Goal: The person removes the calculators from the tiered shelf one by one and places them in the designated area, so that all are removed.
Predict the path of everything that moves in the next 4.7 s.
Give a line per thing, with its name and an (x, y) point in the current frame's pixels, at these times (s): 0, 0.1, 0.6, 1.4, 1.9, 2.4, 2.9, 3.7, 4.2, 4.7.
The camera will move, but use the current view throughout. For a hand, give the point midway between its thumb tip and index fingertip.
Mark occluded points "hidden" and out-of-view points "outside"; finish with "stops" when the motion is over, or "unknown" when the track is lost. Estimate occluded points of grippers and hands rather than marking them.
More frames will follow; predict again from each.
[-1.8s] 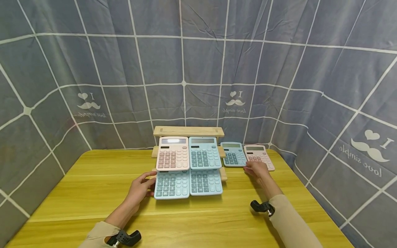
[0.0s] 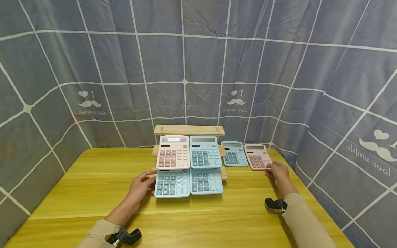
right hand: (270, 165) (270, 164) (268, 162) (269, 162) (265, 161) (256, 159) (246, 157) (232, 156) (224, 157) (219, 158)

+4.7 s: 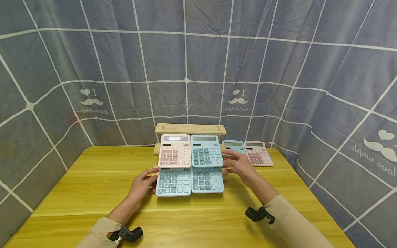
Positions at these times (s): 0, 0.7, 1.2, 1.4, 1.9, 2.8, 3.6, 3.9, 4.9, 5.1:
blue calculator: (207, 151) (206, 151) (207, 151) (206, 151) (206, 151) (211, 151) (222, 149) (228, 150) (242, 152) (245, 154)
right hand: (221, 157) (218, 159) (219, 159) (219, 159) (219, 158) (224, 158) (237, 157) (242, 158) (256, 160) (259, 161)

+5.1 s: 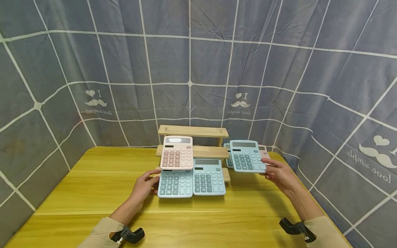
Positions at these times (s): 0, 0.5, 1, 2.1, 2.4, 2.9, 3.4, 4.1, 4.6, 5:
blue calculator: (247, 156) (256, 160) (263, 164) (272, 176) (272, 177) (272, 178) (272, 176) stops
right hand: (260, 164) (269, 168) (274, 173) (284, 184) (283, 185) (285, 188) (283, 186) (284, 186) (284, 185) (286, 181)

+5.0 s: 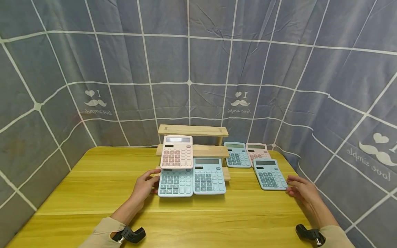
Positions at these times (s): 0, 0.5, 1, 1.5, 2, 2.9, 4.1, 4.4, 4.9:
right hand: (286, 180) (280, 175) (270, 170) (261, 168) (253, 165) (232, 158) (205, 157) (200, 157) (192, 157)

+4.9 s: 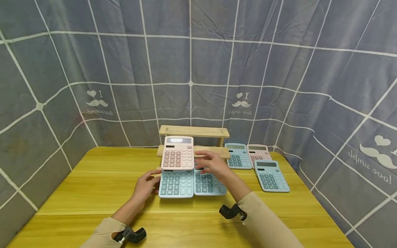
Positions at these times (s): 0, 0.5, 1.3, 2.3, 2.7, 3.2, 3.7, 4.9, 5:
pink calculator: (178, 153) (178, 153) (178, 153) (182, 153) (188, 153) (195, 153) (206, 153) (228, 156) (230, 157)
right hand: (193, 157) (189, 160) (188, 162) (192, 161) (199, 161) (207, 162) (218, 163) (241, 166) (243, 167)

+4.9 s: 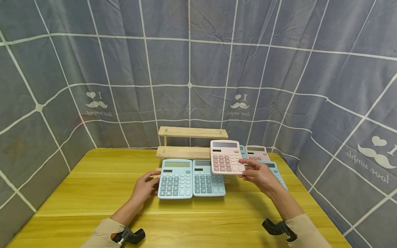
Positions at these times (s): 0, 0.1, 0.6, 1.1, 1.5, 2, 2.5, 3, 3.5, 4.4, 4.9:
pink calculator: (227, 157) (229, 158) (238, 161) (246, 164) (249, 167) (249, 172) (246, 176) (245, 178) (246, 177) (243, 174) (243, 174)
right hand: (239, 167) (242, 167) (251, 171) (259, 173) (261, 176) (260, 181) (258, 183) stops

